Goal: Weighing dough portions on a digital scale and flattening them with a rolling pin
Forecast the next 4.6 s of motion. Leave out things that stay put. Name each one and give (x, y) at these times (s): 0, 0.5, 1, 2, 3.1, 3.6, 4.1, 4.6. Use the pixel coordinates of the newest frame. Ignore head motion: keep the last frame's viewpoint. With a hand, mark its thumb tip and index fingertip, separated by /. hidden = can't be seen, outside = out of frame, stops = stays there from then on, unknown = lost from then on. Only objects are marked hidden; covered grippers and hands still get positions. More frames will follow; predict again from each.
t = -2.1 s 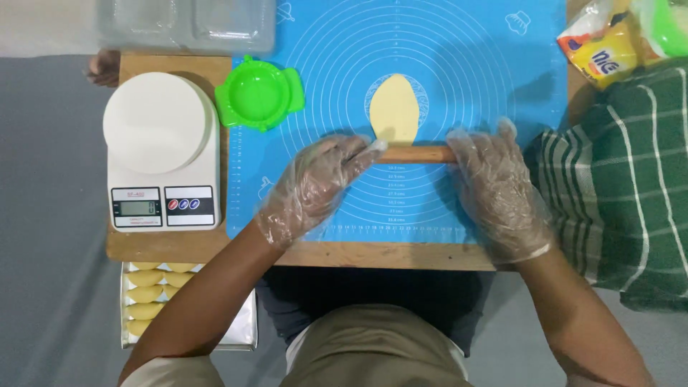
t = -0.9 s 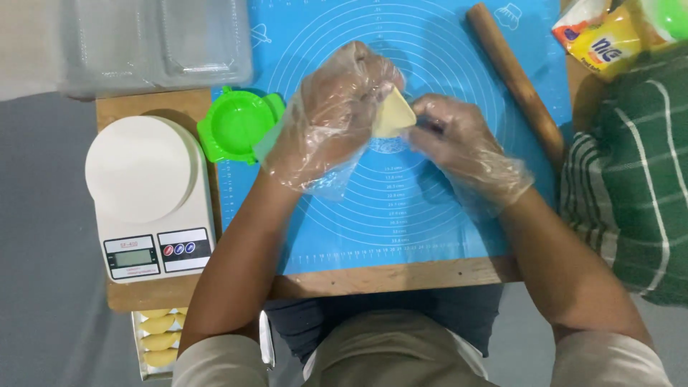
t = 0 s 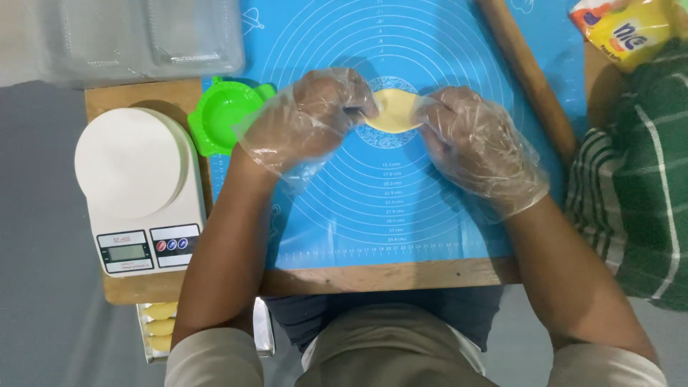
wooden rolling pin: (529, 77) (529, 74) (406, 126) (423, 157) (425, 140) (417, 162) (412, 113) (418, 123)
left hand: (364, 109)/(373, 114) (353, 113)/(365, 111) (361, 83)/(365, 37) (345, 157)/(382, 132) (373, 116)/(380, 71) (347, 139)/(351, 116) (358, 108)/(350, 66) (343, 162)/(361, 118)
right hand: (426, 121)/(422, 101) (525, 76)/(548, 50) (427, 117)/(402, 97) (475, 160)/(468, 129) (440, 182)/(470, 113) (453, 188)/(462, 147) (453, 114)/(467, 60) (469, 102)/(463, 75)

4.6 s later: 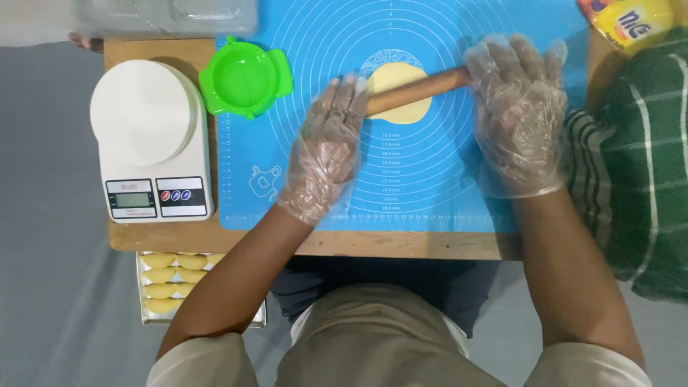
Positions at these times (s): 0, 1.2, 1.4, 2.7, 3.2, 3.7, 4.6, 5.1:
wooden rolling pin: (421, 89) (428, 97) (421, 112) (412, 93) (410, 81) (407, 105) (412, 76) (413, 101)
left hand: (348, 129)/(368, 86) (390, 56)/(387, 12) (379, 82)/(386, 33) (362, 57)/(351, 8) (361, 31)/outside (360, 115)/(348, 61) (375, 76)/(392, 41) (368, 93)/(394, 70)
right hand: (474, 78)/(470, 49) (443, 124)/(466, 67) (425, 160)/(460, 90) (456, 84)/(458, 35) (450, 66)/(467, 14) (445, 111)/(451, 55) (449, 58)/(456, 14) (433, 137)/(464, 76)

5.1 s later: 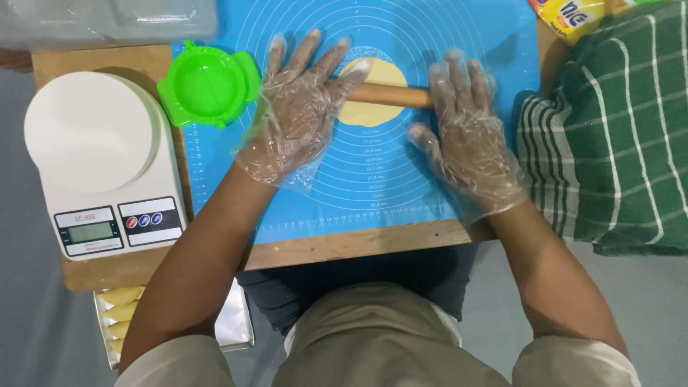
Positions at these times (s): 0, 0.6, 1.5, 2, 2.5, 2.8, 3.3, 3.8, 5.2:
wooden rolling pin: (389, 96) (380, 114) (383, 85) (398, 87) (393, 96) (393, 100) (385, 120) (389, 104) (360, 74)
left hand: (343, 91)/(368, 66) (312, 108)/(338, 77) (331, 135)/(339, 89) (322, 153)/(353, 109) (329, 124)/(330, 92) (358, 95)/(346, 50) (347, 122)/(352, 67) (354, 92)/(342, 38) (319, 70)/(303, 20)
right hand: (411, 130)/(435, 68) (404, 178)/(434, 119) (420, 72)/(425, 17) (441, 67)/(438, 39) (441, 84)/(431, 61) (439, 116)/(448, 84) (395, 168)/(425, 99) (424, 109)/(433, 53) unknown

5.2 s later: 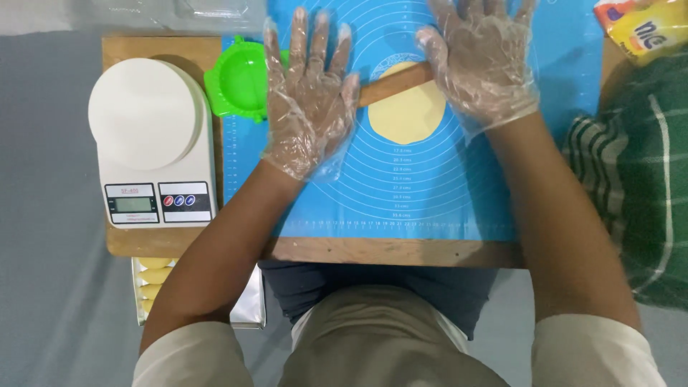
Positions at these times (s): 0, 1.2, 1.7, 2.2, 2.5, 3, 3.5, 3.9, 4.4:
wooden rolling pin: (398, 83) (407, 105) (419, 140) (440, 94) (426, 132) (413, 126) (418, 133) (426, 132) (429, 134)
left hand: (357, 75)/(347, 24) (377, 90)/(365, 35) (376, 128)/(389, 85) (421, 43)/(418, 1) (395, 116)/(402, 63) (383, 111)/(388, 63) (384, 132)/(392, 78) (402, 98)/(415, 52) (406, 115)/(413, 60)

